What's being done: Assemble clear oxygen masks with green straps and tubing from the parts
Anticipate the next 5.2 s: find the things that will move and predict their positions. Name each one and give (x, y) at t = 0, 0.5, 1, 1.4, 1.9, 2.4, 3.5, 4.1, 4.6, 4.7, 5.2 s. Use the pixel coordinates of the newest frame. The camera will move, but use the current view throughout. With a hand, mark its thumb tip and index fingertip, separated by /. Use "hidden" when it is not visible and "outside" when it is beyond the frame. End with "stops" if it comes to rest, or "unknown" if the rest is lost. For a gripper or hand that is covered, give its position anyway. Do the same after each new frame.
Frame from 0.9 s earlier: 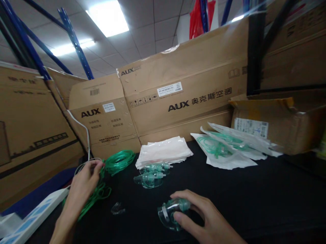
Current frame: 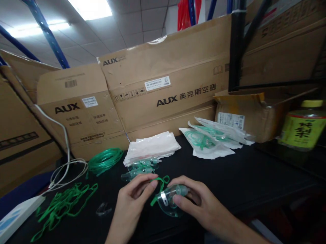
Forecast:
clear oxygen mask: (172, 201) (169, 228) (168, 232) (172, 200) (171, 187) (171, 187) (169, 190) (169, 188) (166, 187) stops
green elastic strap: (161, 184) (161, 188) (163, 184) (157, 180) (155, 180) (155, 180) (155, 181) (155, 190) (155, 187) stops
left hand: (157, 182)/(157, 178) (160, 190)/(159, 186) (163, 195)/(160, 201) (156, 192)/(158, 191) (166, 201)/(171, 198) (167, 202)/(175, 200) (164, 200)/(164, 187) (168, 205)/(165, 182) (166, 206)/(167, 200) (164, 206)/(166, 200) (165, 204)/(166, 194)
right hand: (170, 198)/(166, 195) (171, 238)/(161, 222) outside/(158, 228) (172, 197)/(166, 196) (171, 188)/(168, 182) (172, 187)/(169, 180) (169, 196)/(169, 178) (172, 197)/(169, 201) (174, 198)/(170, 204) (175, 195)/(173, 202) (169, 202)/(167, 195)

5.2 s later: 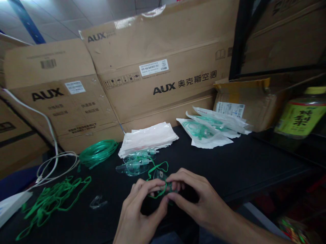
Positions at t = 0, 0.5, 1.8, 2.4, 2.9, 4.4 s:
clear oxygen mask: (162, 180) (162, 181) (169, 184) stops
left hand: (163, 195)/(165, 185) (166, 197)/(171, 192) (153, 189)/(154, 180) (134, 159)/(139, 156) (136, 153)/(140, 156) (133, 158)/(142, 157)
right hand: (169, 193)/(166, 186) (166, 192)/(167, 194) (167, 199)/(162, 174) (167, 202)/(160, 176) stops

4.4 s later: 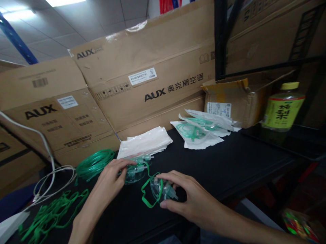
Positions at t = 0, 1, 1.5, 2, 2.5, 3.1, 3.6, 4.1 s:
clear oxygen mask: (162, 188) (162, 187) (166, 180) (164, 185) (164, 191) (160, 200) (160, 203) (161, 208)
left hand: (128, 166)/(137, 165) (130, 159)/(131, 157) (147, 185)/(151, 181) (152, 190)/(154, 186) (153, 191)/(154, 187) (148, 191)/(155, 186) (149, 193)/(153, 192) (154, 195)/(159, 193)
right hand: (161, 209)/(153, 180) (162, 205)/(155, 175) (162, 199)/(164, 176) (161, 204)/(162, 180) (163, 204)/(158, 184) (168, 200)/(157, 192) (168, 207)/(153, 195) (162, 201)/(155, 193)

